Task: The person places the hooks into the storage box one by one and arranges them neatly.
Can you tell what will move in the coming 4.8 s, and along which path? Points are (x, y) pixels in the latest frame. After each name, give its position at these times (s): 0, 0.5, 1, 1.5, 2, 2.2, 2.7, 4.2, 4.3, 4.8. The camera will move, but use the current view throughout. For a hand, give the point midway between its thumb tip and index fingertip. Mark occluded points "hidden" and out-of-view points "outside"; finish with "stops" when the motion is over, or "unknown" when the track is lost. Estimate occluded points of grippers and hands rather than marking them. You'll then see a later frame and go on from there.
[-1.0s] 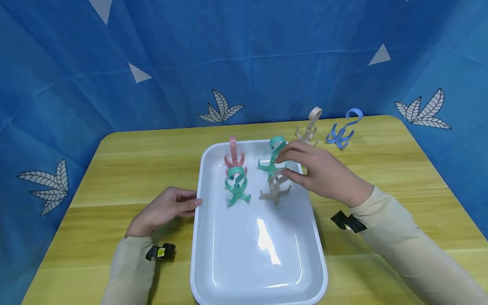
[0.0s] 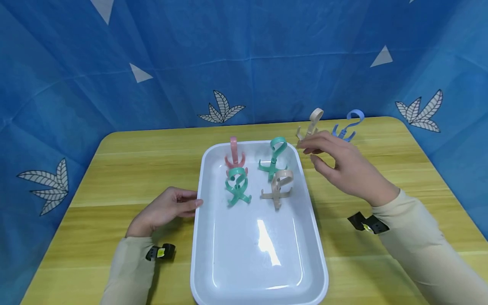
blue plastic hook: (345, 130) (345, 130) (345, 130) (345, 130) (345, 130) (345, 130) (345, 130) (348, 135) (349, 135) (350, 141)
right hand: (307, 152) (321, 147) (335, 147) (352, 134) (358, 126) (360, 121) (362, 111) (362, 113) (361, 112) (365, 120)

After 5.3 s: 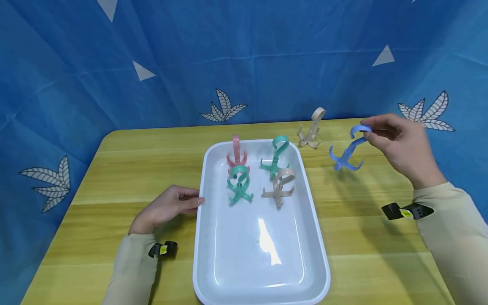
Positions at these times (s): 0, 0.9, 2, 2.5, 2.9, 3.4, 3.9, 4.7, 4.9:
blue plastic hook: (349, 150) (349, 170) (344, 180) (341, 188) (337, 192) (322, 209) (288, 218) (254, 222) (247, 221)
right hand: (364, 129) (361, 148) (357, 163) (357, 170) (353, 173) (334, 191) (294, 209) (251, 212) (242, 211)

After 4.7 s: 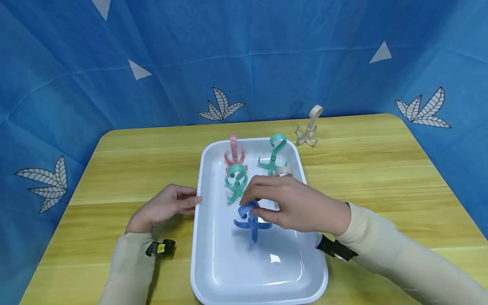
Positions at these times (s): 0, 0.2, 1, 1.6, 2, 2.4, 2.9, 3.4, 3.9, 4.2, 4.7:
blue plastic hook: (252, 220) (245, 219) (240, 218) stops
right hand: (249, 211) (239, 210) (237, 206) (260, 188) (289, 159) (302, 153) (316, 144) (322, 133) (326, 122) (328, 116) (323, 111)

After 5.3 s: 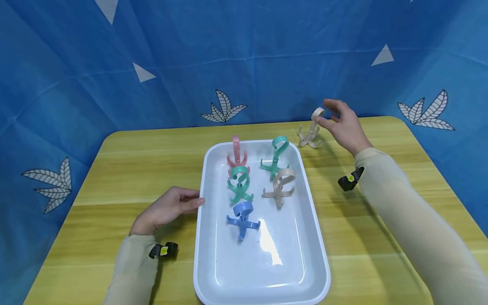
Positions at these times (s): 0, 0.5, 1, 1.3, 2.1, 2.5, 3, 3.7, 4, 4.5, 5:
beige plastic hook: (312, 130) (313, 129) (321, 129) (324, 130) (332, 142) (337, 153) (338, 169) (336, 195) (328, 202) (308, 217) (293, 216)
right hand: (319, 109) (316, 109) (323, 111) (327, 113) (336, 126) (344, 135) (342, 152) (341, 187) (336, 197) (312, 210) (295, 209)

